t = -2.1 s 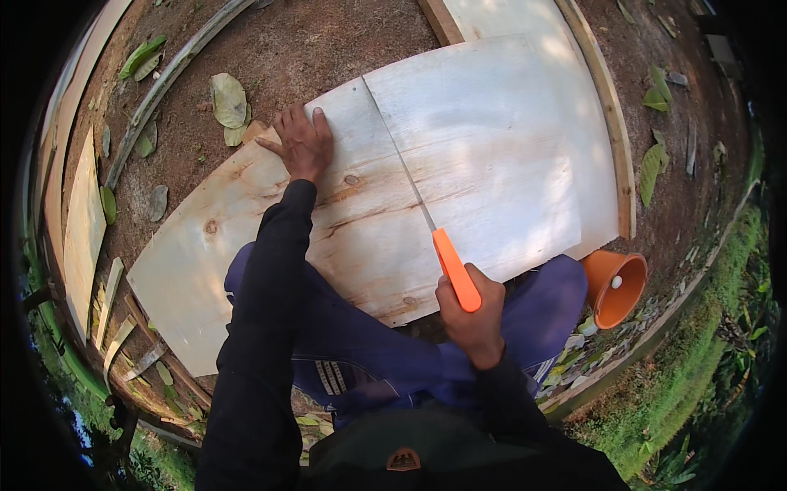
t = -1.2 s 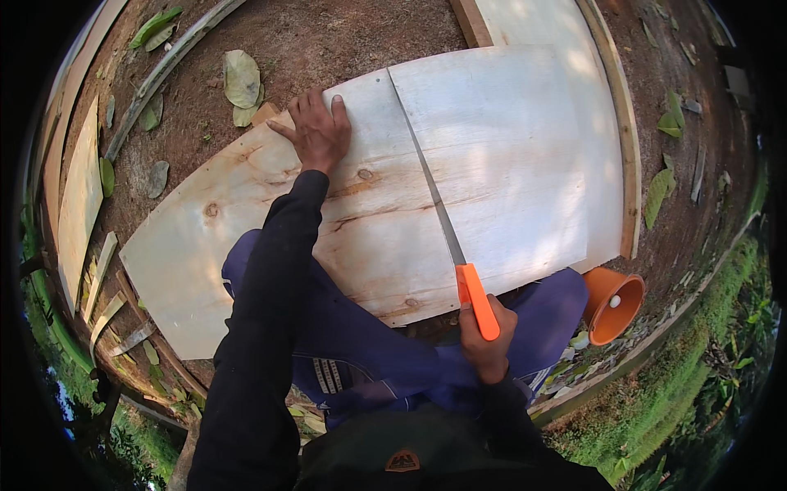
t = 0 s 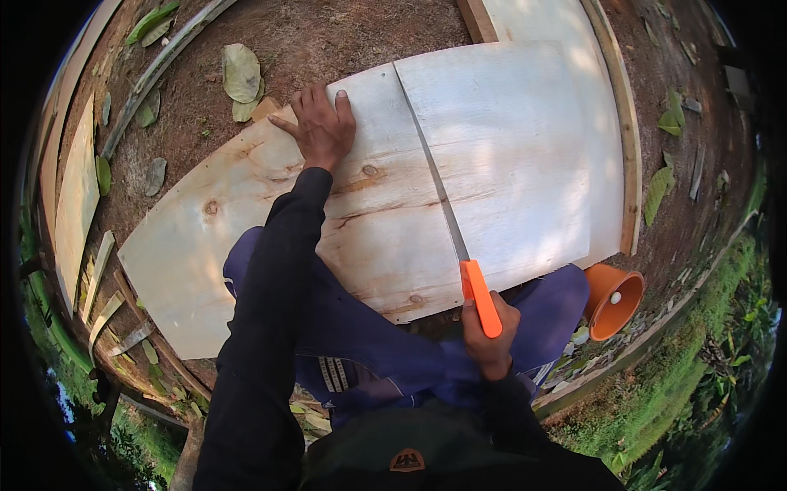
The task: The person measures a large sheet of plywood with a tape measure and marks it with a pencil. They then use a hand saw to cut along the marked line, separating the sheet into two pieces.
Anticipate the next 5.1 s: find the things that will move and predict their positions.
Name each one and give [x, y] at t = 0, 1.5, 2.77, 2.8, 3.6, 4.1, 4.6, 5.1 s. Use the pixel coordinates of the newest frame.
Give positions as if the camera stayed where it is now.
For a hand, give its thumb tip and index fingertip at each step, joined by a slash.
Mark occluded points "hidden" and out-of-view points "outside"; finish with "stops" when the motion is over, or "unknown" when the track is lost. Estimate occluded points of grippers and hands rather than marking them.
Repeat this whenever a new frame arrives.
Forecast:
hand saw with orange handle: [462, 254] [432, 157] [434, 175] [442, 203] [454, 207] [472, 197] [477, 199] [463, 267]
left hand: [339, 92]/[323, 84] [335, 95]/[319, 87] [333, 101]/[316, 93] [333, 101]/[317, 93] [337, 99]/[320, 90] [343, 99]/[325, 88] [346, 99]/[325, 88] [373, 105]/[332, 85]
right hand: [464, 278]/[471, 291] [439, 218]/[452, 233] [444, 246]/[457, 261] [449, 266]/[461, 279] [460, 269]/[472, 284] [492, 256]/[513, 242] [496, 269]/[508, 221] [468, 311]/[481, 276]

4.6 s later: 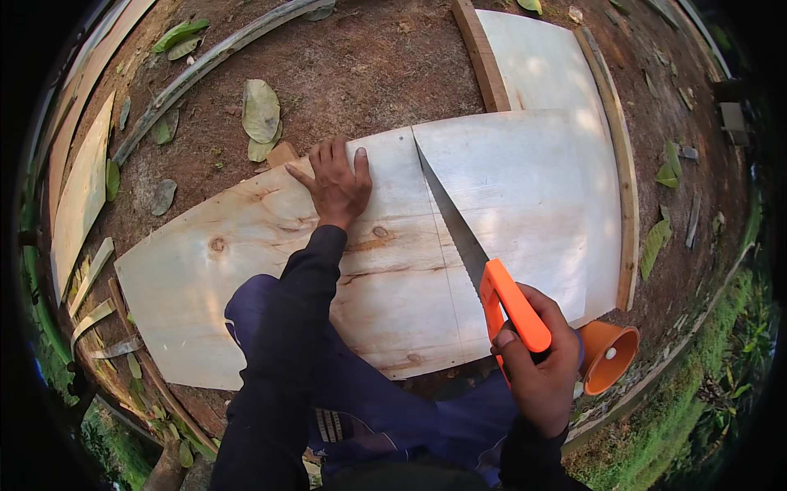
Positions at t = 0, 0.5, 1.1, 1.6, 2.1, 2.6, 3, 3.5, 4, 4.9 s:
hand saw with orange handle: [484, 269] [465, 329] [467, 322] [477, 349] [485, 354] [472, 337] [490, 346] [472, 296] [487, 344] [474, 337]
left hand: [362, 154]/[341, 140] [387, 163]/[349, 138] [384, 161]/[346, 134] [387, 162]/[339, 137] [386, 161]/[340, 139] [383, 161]/[337, 139] [385, 161]/[339, 138] [384, 160]/[338, 138] [387, 165]/[341, 142] [379, 159]/[336, 138]
right hand: [499, 335]/[513, 289] [468, 372]/[482, 339] [474, 369]/[486, 339] [484, 384]/[494, 352] [491, 389]/[499, 358] [482, 378]/[491, 343] [494, 371]/[502, 338] [487, 343]/[492, 312] [492, 373]/[501, 342] [481, 372]/[491, 340]

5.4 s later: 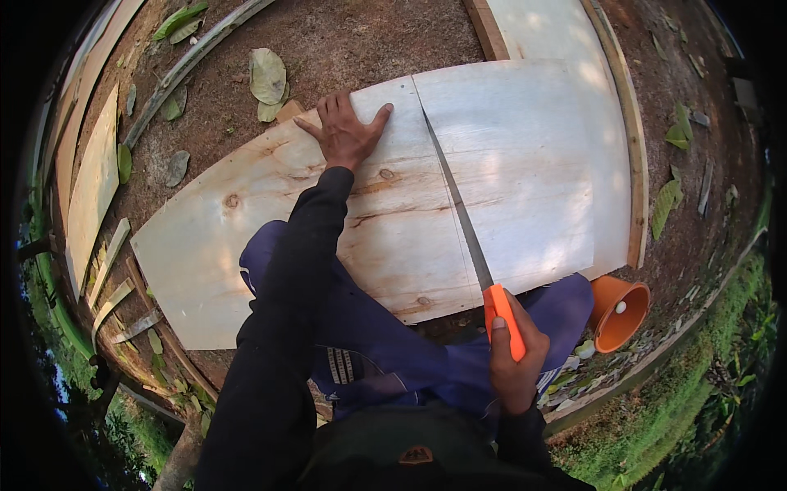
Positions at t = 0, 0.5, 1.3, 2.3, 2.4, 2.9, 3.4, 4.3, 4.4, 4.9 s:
hand saw with orange handle: [484, 277] [477, 257] [487, 292] [484, 282] [487, 290] [473, 243] [492, 301] [471, 249] [490, 297] [475, 270]
left hand: [389, 109]/[347, 92] [388, 109]/[376, 90] [375, 103]/[364, 85] [369, 108]/[373, 88] stops
right hand: [494, 308]/[499, 279] [489, 305]/[495, 276] [488, 321]/[498, 289] [487, 315]/[499, 283] [488, 322]/[500, 289] [479, 289]/[487, 258] [494, 330]/[504, 296] [476, 296]/[484, 266] [490, 323]/[501, 292] [475, 302]/[484, 271]

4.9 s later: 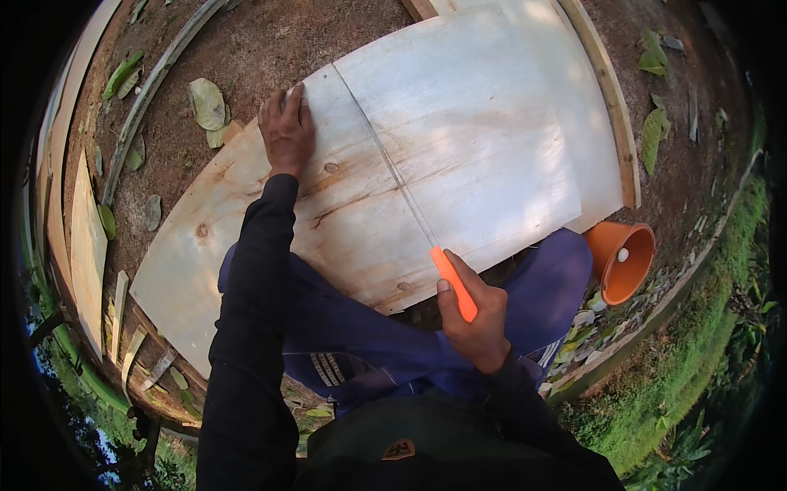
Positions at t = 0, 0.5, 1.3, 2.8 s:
hand saw with orange handle: [435, 249] [440, 257] [465, 290] [437, 234]
right hand: [441, 284]/[445, 248] [449, 286]/[453, 252] [468, 321]/[473, 285] [450, 284]/[453, 251]

